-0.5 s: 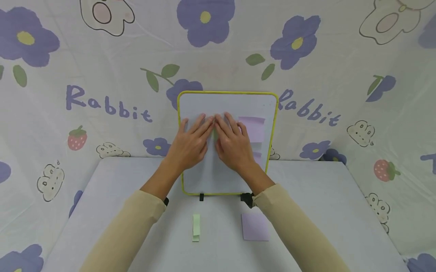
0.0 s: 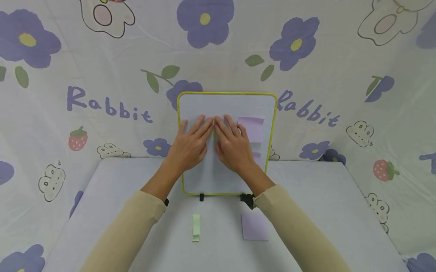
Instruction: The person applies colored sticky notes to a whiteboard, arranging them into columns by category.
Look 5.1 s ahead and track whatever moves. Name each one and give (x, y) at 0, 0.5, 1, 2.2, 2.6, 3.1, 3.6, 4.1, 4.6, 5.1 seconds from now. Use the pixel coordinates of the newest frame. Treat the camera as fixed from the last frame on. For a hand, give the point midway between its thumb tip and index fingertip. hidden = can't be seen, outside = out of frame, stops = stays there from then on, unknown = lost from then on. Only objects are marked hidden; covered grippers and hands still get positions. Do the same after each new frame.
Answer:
narrow light green sticky note: (196, 225) (196, 225) (196, 225) (197, 226) (198, 227) (200, 227) (206, 185) (212, 164) (214, 161) (213, 161)
left hand: (214, 134) (212, 136) (200, 163) (196, 220) (197, 221) (197, 221) (198, 221) (198, 221) (200, 220) (205, 193)
right hand: (221, 132) (221, 134) (220, 151) (201, 210) (203, 213) (205, 213) (210, 178) (217, 160) (218, 157) (218, 156)

